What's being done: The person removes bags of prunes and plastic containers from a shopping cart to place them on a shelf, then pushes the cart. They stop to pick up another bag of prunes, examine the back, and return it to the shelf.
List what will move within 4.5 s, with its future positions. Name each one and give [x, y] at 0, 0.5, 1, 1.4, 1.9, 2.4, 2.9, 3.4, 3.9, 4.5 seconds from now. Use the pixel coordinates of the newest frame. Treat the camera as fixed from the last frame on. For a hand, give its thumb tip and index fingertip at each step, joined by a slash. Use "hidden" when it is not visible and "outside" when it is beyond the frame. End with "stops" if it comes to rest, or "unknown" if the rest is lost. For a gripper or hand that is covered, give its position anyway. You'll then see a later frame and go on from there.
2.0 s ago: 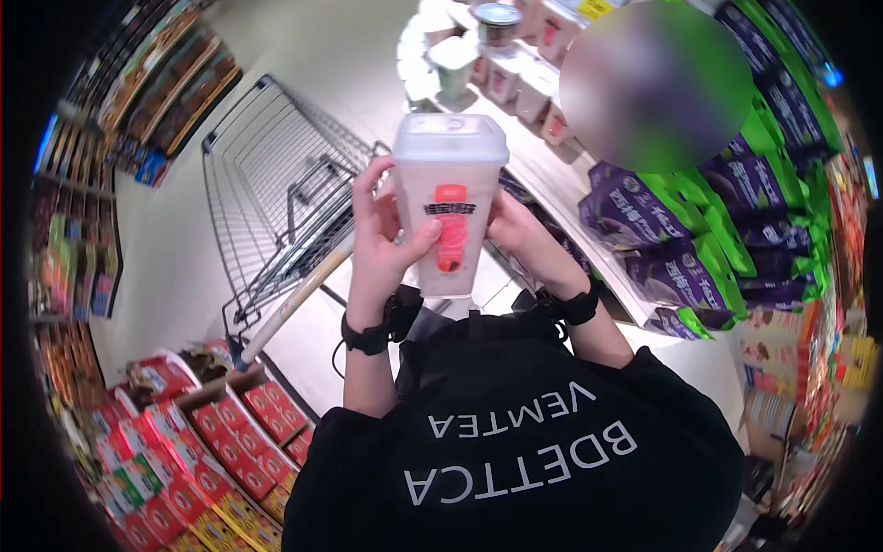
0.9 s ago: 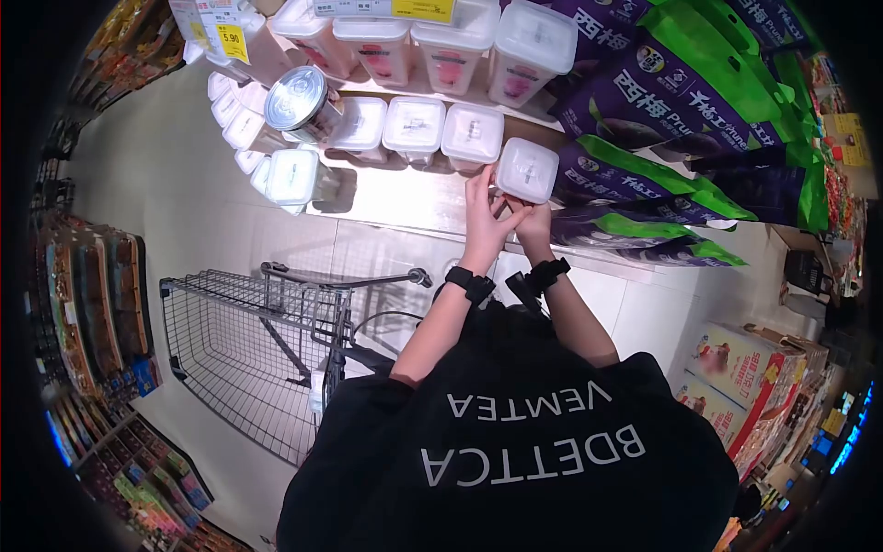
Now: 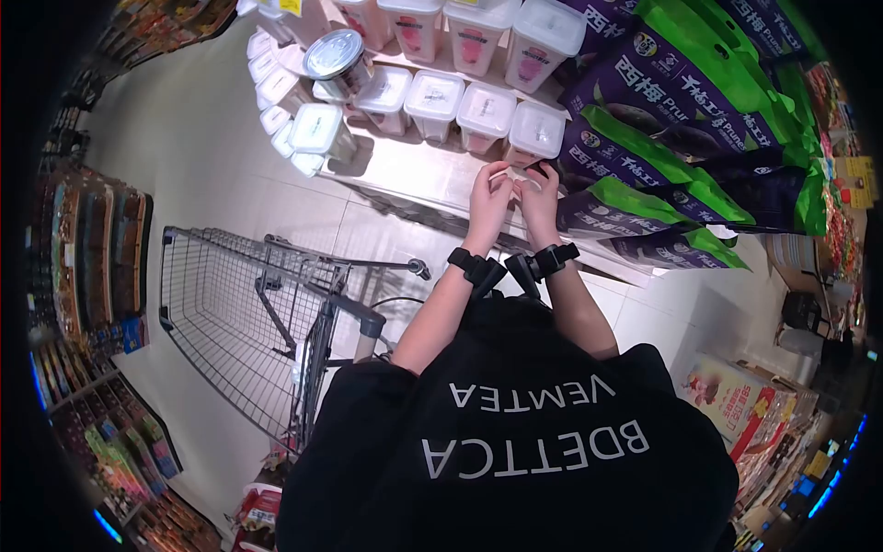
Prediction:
pale purple drink cup with magenta label: hidden hidden [297, 371] [297, 371] [297, 371] [297, 371] [294, 351] [273, 341] [201, 386] [260, 544]
left hand: [507, 180]/[503, 165] [499, 361]/[491, 354] [459, 409]/[443, 408] [344, 511]/[336, 505] [239, 518]/[238, 515] [215, 346]/[224, 345] [303, 356]/[296, 349] [281, 347]/[276, 335] [226, 382]/[194, 374] [239, 534]/[207, 506]
right hand: [523, 179]/[537, 167] [458, 306]/[452, 304] [419, 360]/[417, 356] [350, 435]/[344, 431] [252, 384]/[250, 376] [307, 357]/[302, 345] [311, 353]/[310, 339] [278, 342]/[283, 322] [195, 370]/[208, 360] [255, 534]/[227, 492]

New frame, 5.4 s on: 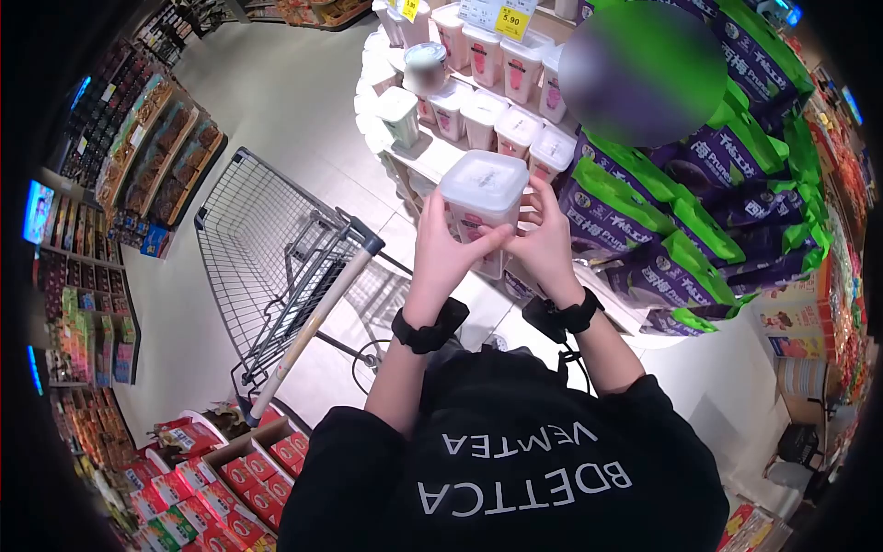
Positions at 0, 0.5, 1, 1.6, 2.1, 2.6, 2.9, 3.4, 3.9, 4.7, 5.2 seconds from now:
pale purple drink cup with magenta label: [483, 200] [442, 125] [432, 130] stops
green drink cup: [293, 318] [293, 318] [293, 318] [293, 318] [293, 318] [293, 318] [293, 318] [293, 318] [293, 318] [323, 317] [301, 268]
metal shopping cart: [276, 262] [276, 262] [276, 262] [276, 262] [282, 267] [301, 265] [301, 263] [312, 280] [300, 258] stops
left hand: [499, 227]/[457, 186] [455, 140]/[423, 123] [442, 145]/[415, 131] [366, 212]/[367, 199] [261, 386]/[265, 397] [265, 410]/[260, 402] [265, 362]/[263, 354] [280, 351]/[278, 345] [285, 252]/[294, 258] [318, 309]/[329, 306] [289, 274]/[302, 271]
right hand: [483, 232]/[517, 179] [442, 145]/[461, 116] [432, 145]/[446, 119] [399, 195]/[394, 190] [283, 359]/[284, 353] [286, 381]/[296, 384] [301, 383]/[312, 389] [300, 374]/[304, 374] [252, 254]/[258, 259] [317, 311]/[339, 321] [304, 263]/[320, 264]

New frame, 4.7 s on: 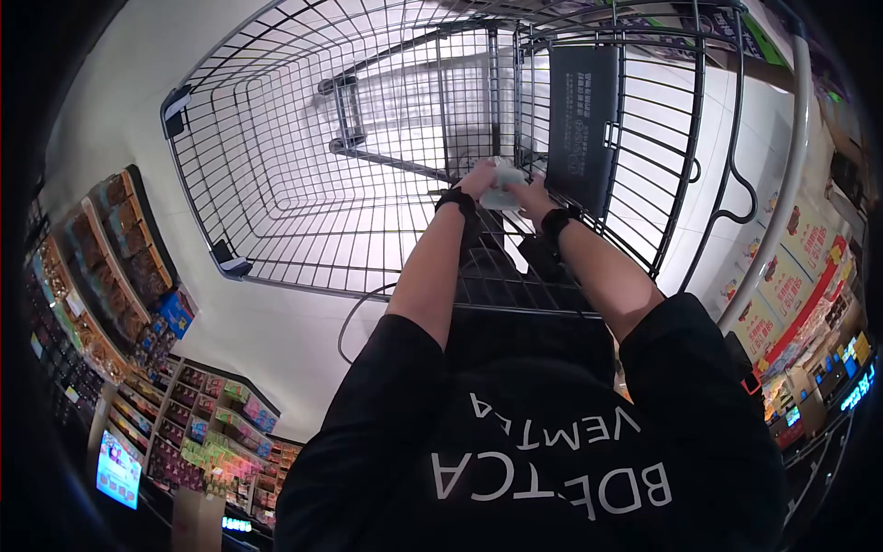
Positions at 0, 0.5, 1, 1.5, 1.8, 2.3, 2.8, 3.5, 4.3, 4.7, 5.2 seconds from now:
green drink cup: [505, 186] [510, 148] [629, 409] [724, 512] [788, 442] [833, 362] hidden hidden hidden hidden hidden
metal shopping cart: [428, 159] [428, 159] [428, 159] [428, 159] [428, 159] [428, 159] [428, 159] [428, 159] [428, 159] [428, 159] [464, 120]
left hand: [498, 182]/[497, 165] [500, 175]/[502, 149] [603, 359]/[593, 322] [726, 515]/[747, 503] [764, 458]/[789, 428] [818, 383]/[816, 346] unknown
right hand: [504, 187]/[530, 175] [511, 133]/[533, 114] [713, 401]/[696, 311] [736, 506]/[770, 472] [802, 436]/[812, 411] [842, 369]/[853, 349] unknown

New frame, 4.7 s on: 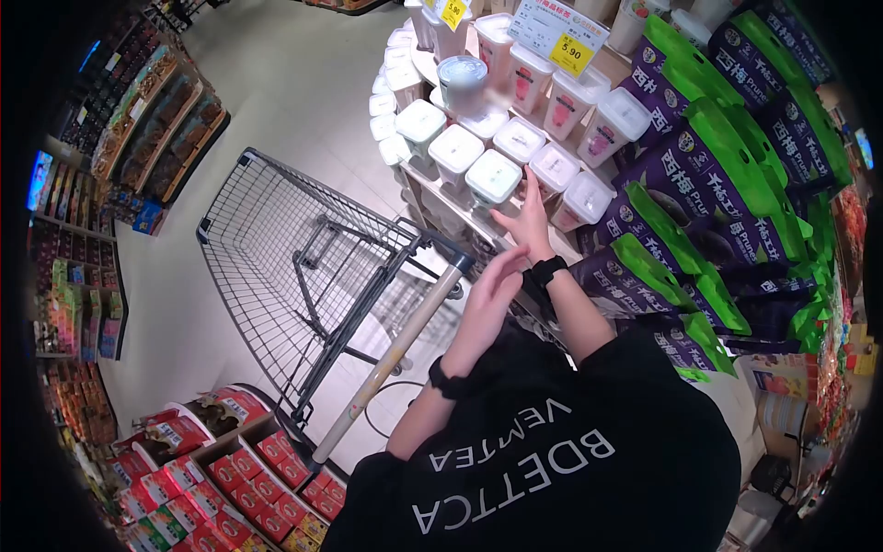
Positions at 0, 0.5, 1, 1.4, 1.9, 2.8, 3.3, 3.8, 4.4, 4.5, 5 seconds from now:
metal shopping cart: [315, 276] [315, 276] [325, 280] [355, 328] [395, 381] [467, 468] [515, 504] [538, 526] [553, 530] [553, 531] [538, 526]
left hand: [516, 282]/[515, 251] [366, 409]/[353, 412] [376, 434]/[365, 440] [428, 511]/[417, 510] [468, 549]/[460, 550] outside outside outside outside stops
right hand: [499, 210]/[530, 168] [400, 360]/[392, 346] [421, 388]/[422, 380] [503, 449]/[501, 441] [549, 504]/[552, 496] outside outside outside outside outside outside

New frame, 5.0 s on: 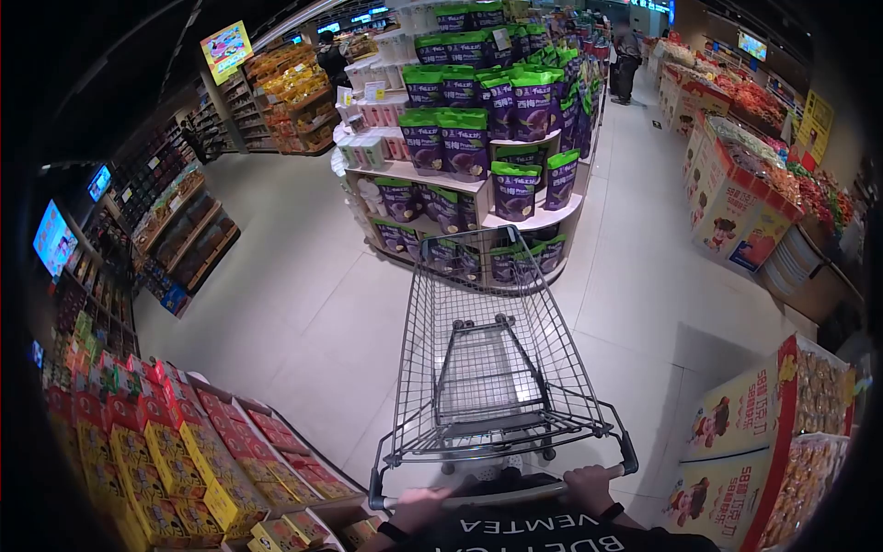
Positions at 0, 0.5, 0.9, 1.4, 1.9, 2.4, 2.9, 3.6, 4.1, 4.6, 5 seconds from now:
metal shopping cart: [490, 359] [505, 359] [543, 344] [619, 295] [663, 248] [672, 207] [672, 171] [678, 155] [664, 130] [651, 110] [647, 101]
left hand: [448, 506]/[448, 496] [442, 494]/[444, 493] [455, 472]/[450, 463] [528, 400]/[521, 394] [595, 324]/[590, 319] [628, 263]/[633, 260] [655, 217]/[650, 213] [659, 167]/[649, 171] [658, 147]/[650, 151] [654, 129]/[649, 133] [646, 117]/[644, 121]
right hand: [560, 495]/[571, 486] [559, 504]/[569, 495] [559, 502]/[573, 498] [620, 434]/[630, 433] [668, 357]/[677, 356] [694, 295]/[698, 294] [699, 240]/[706, 240] [694, 181]/[699, 191] [691, 161]/[696, 169] [672, 134]/[675, 138] [653, 120]/[656, 125]

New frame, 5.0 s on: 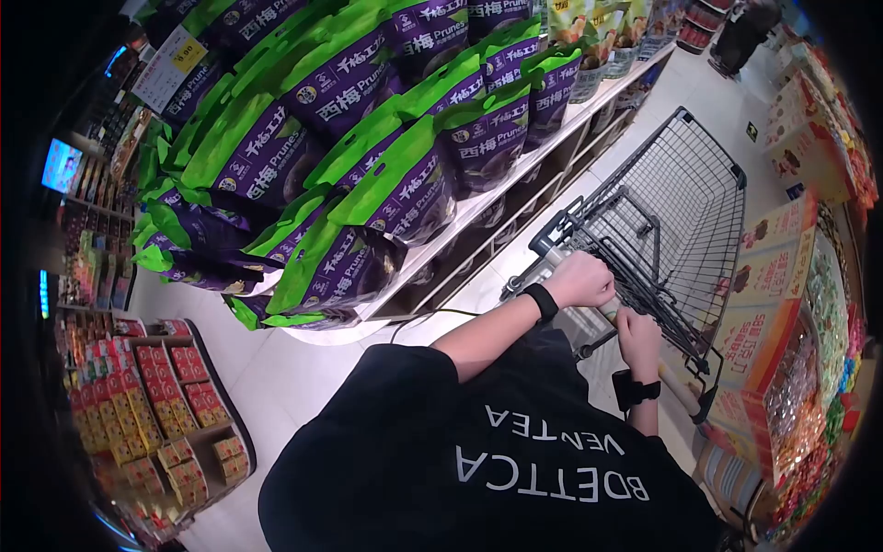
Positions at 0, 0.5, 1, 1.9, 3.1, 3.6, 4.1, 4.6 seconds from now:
metal shopping cart: [660, 241] [687, 181] [683, 171] stops
purple and green bag of prunes: [403, 190] [403, 190] [412, 188] [459, 203] [513, 152] [454, 217] [493, 194] [493, 204]
left hand: [608, 284]/[595, 286] [651, 218]/[640, 220] [399, 165]/[384, 155] [420, 188]/[368, 163] [520, 229]/[469, 202] [460, 287]/[463, 242] [485, 266]/[502, 226] [480, 269]/[496, 237]
right hand: [620, 310]/[622, 321] [656, 244]/[665, 251] [658, 207]/[658, 203] [522, 209]/[510, 179] [562, 197]/[559, 170] [564, 220]/[553, 148] [594, 209]/[576, 163] [582, 208]/[565, 165]

